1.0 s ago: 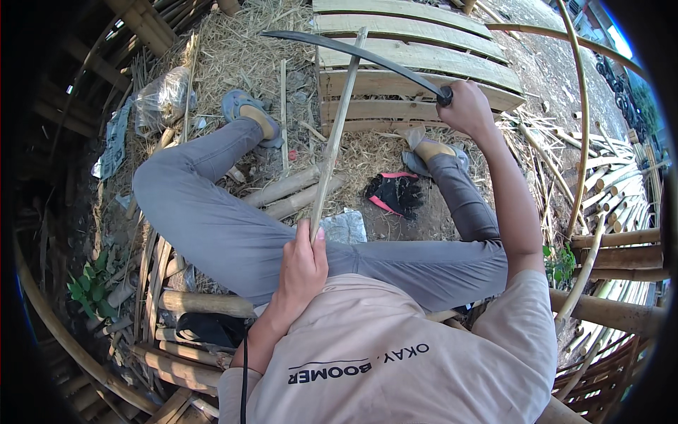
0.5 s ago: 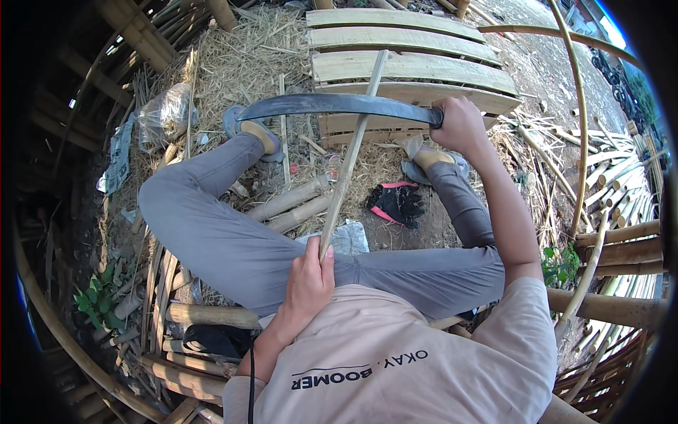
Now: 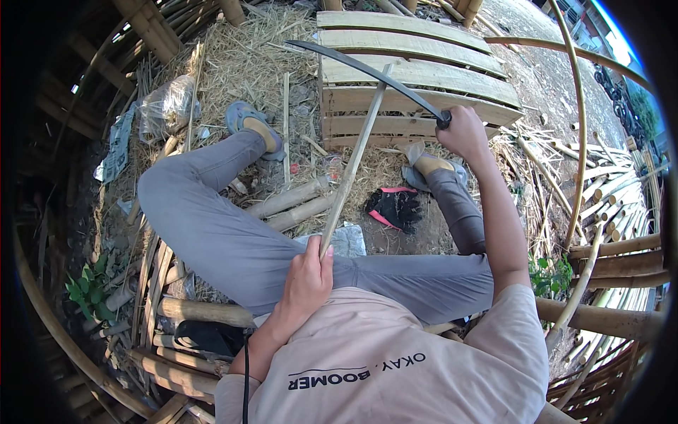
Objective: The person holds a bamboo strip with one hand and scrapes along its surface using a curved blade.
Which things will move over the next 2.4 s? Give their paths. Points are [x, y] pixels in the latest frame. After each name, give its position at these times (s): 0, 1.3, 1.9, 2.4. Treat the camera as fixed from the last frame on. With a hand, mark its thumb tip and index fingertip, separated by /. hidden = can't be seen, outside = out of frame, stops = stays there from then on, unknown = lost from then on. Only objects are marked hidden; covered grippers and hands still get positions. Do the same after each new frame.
long thin bamboo strip: [355, 158] [356, 153] [360, 153] [332, 156]
curved machete with black handle: [377, 74] [383, 62] [392, 58] [459, 62]
right hand: [442, 125]/[447, 124] [452, 118]/[457, 115] [454, 116]/[457, 114] [454, 135]/[463, 143]

